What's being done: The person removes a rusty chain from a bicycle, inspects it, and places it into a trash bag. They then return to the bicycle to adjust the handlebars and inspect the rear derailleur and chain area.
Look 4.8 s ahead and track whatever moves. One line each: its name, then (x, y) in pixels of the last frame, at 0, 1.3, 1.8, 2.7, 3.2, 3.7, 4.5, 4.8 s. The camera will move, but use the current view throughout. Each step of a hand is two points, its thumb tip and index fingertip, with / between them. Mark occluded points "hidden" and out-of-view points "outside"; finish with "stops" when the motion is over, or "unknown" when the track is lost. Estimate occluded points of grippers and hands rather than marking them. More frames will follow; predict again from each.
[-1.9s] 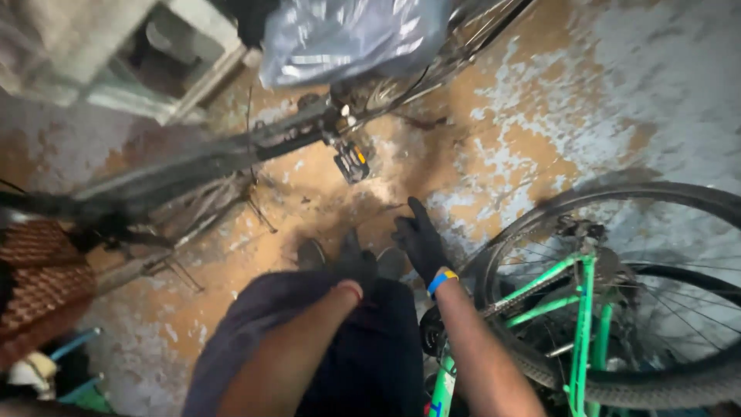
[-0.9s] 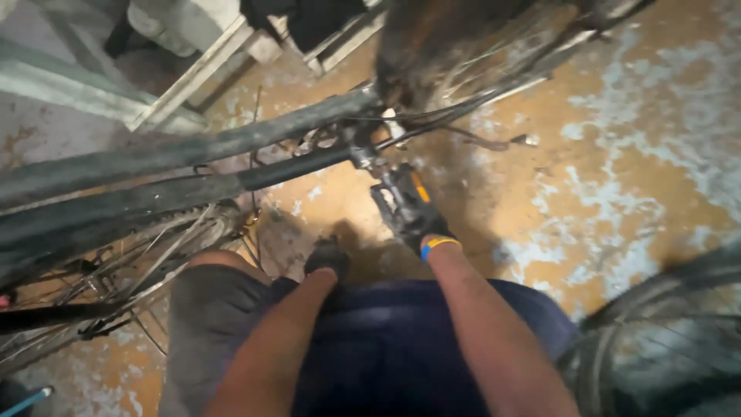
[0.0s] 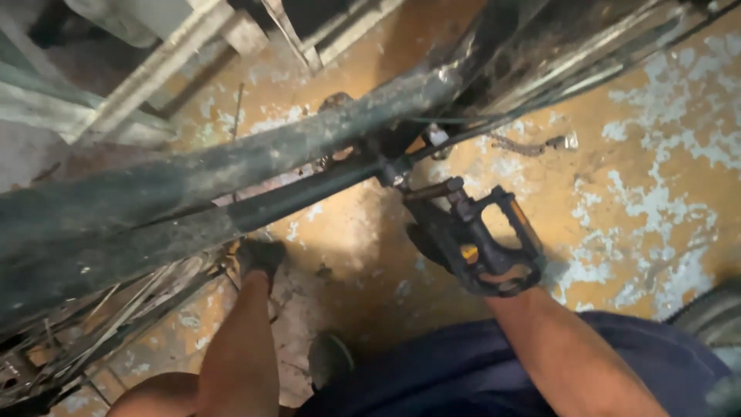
rusty bicycle chain: (509, 144) (509, 144) (357, 216) (396, 225) (513, 209) (554, 219) outside hidden
thin black cable: hidden (375, 228) (375, 228) hidden hidden (526, 289) outside hidden
left hand: (277, 241)/(250, 239) (357, 194)/(355, 185) (350, 241)/(348, 238) (446, 266)/(443, 251) (479, 291)/(451, 282) (487, 281)/(485, 259) outside unknown
right hand: (391, 214)/(393, 187) (394, 228)/(396, 210) (388, 243)/(390, 227) (442, 204)/(456, 188) (522, 185)/(543, 160) (683, 148)/(663, 140) unknown

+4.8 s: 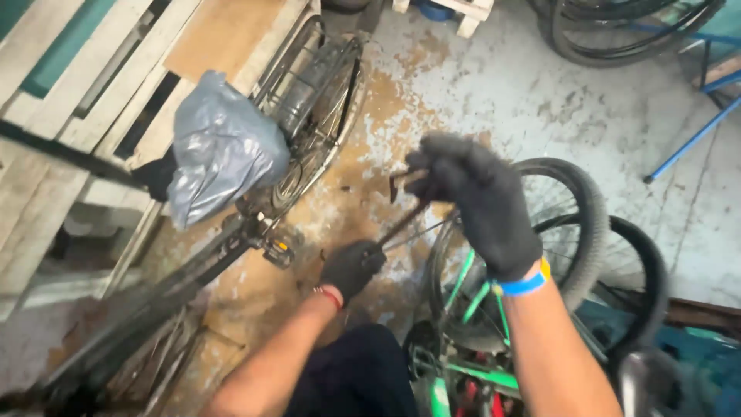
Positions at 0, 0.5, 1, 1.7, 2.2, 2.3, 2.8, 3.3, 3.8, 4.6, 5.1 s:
rusty bicycle chain: (410, 217) (431, 142) (491, 174) outside outside outside outside outside outside outside outside
thin black cable: (415, 236) (387, 265) outside hidden hidden hidden hidden hidden hidden hidden hidden
left hand: (383, 255)/(378, 252) (343, 278)/(361, 258) (194, 320)/(241, 294) outside outside outside outside outside outside outside outside
right hand: (437, 161)/(427, 138) (526, 1)/outside unknown

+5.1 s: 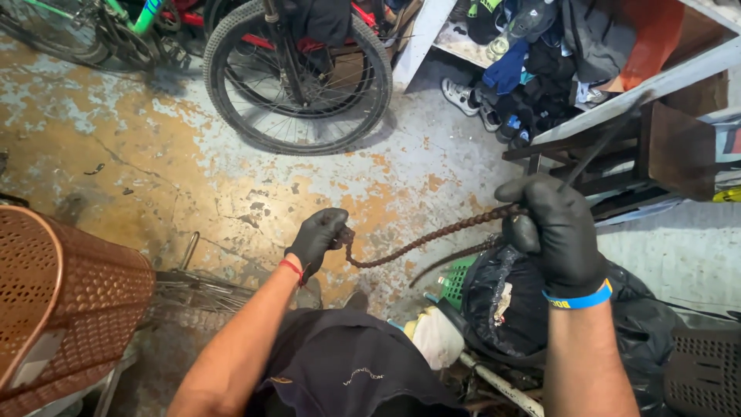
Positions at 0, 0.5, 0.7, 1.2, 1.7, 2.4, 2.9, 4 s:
rusty bicycle chain: (446, 231) (420, 233) (398, 246) (398, 234) (401, 251) (403, 189) (389, 219) (413, 226)
thin black cable: (570, 180) (467, 252) (434, 187) (430, 203) (458, 204) hidden hidden (458, 205)
left hand: (344, 216)/(343, 216) (363, 235)/(355, 210) (381, 221)/(380, 204) (384, 197)/(379, 183) (335, 216)/(337, 220) (282, 118)/(286, 114) (307, 145)/(311, 137) (411, 253)/(420, 234)
right hand: (512, 201)/(496, 193) (466, 190)/(450, 193) (425, 206)/(416, 217) (424, 221)/(416, 225) (448, 218)/(437, 224) (464, 240)/(458, 244) (468, 274)/(472, 246) (418, 207)/(404, 213)

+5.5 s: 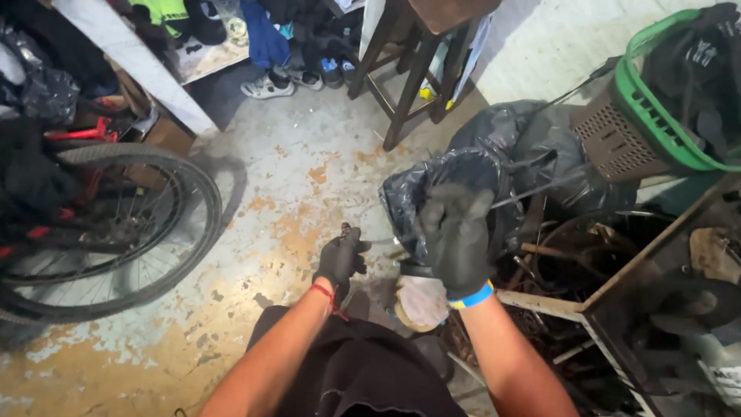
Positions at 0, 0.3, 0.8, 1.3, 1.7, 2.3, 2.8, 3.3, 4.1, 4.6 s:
rusty bicycle chain: (347, 235) (346, 214) (365, 197) (374, 195) (383, 199) (372, 212) (380, 184) (399, 202) (385, 203) (390, 202)
thin black cable: (515, 199) (422, 217) (392, 188) (357, 267) (380, 253) (485, 180) (496, 190) (444, 202) (368, 263) (414, 262)
left hand: (360, 229)/(363, 244) (368, 217)/(357, 215) (363, 213)/(374, 195) (372, 211)/(375, 204) (388, 212)/(391, 206) (389, 219)/(383, 235) (396, 184)/(393, 189) (390, 210)/(413, 195) (378, 215)/(381, 211) (389, 210)/(387, 213)
right hand: (483, 197)/(440, 187) (429, 202)/(408, 225) (377, 205)/(378, 202) (380, 216)/(390, 199) (392, 208)/(393, 199) (523, 171)/(510, 150) (467, 197)/(462, 188) (415, 212)/(412, 203) (408, 220)/(405, 202) (427, 220)/(421, 203)

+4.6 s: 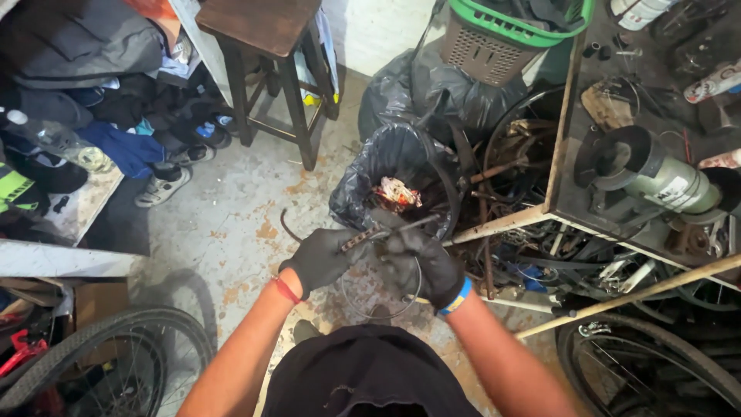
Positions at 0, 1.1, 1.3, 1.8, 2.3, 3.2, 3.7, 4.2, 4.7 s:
rusty bicycle chain: (359, 240) (315, 226) (316, 232) (378, 238) (438, 238) (394, 326) (446, 408) outside outside
thin black cable: (415, 278) (389, 248) (420, 230) hidden hidden hidden hidden hidden hidden
left hand: (363, 248)/(363, 249) (323, 232)/(324, 228) (328, 235)/(327, 234) (395, 246)/(397, 233) (452, 251)/(446, 232) (442, 321)/(437, 309) outside/(479, 385) outside/(514, 413) outside
right hand: (400, 237)/(386, 225) (411, 273)/(414, 275) (429, 221)/(430, 218) (359, 270)/(361, 252) (424, 250)/(429, 260) (420, 315)/(417, 305) (444, 406)/(445, 383) outside outside

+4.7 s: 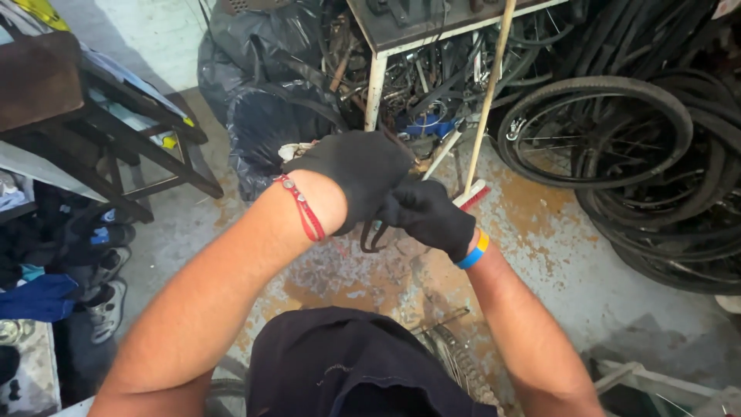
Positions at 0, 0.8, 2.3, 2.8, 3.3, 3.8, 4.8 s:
rusty bicycle chain: (380, 220) (401, 185) (366, 262) (401, 234) (420, 222) (427, 146) (415, 108)
left hand: (390, 185)/(383, 193) (412, 194)/(403, 141) (384, 231)/(387, 244) (413, 243)/(399, 243) (424, 165)/(424, 190) (421, 139)/(416, 140) (411, 99)/(413, 93)
right hand: (375, 210)/(379, 213) (400, 191)/(392, 180) (351, 295)/(335, 274) (419, 214)/(402, 200) (422, 220)/(420, 202) (409, 162)/(427, 153) (429, 108)/(432, 101)

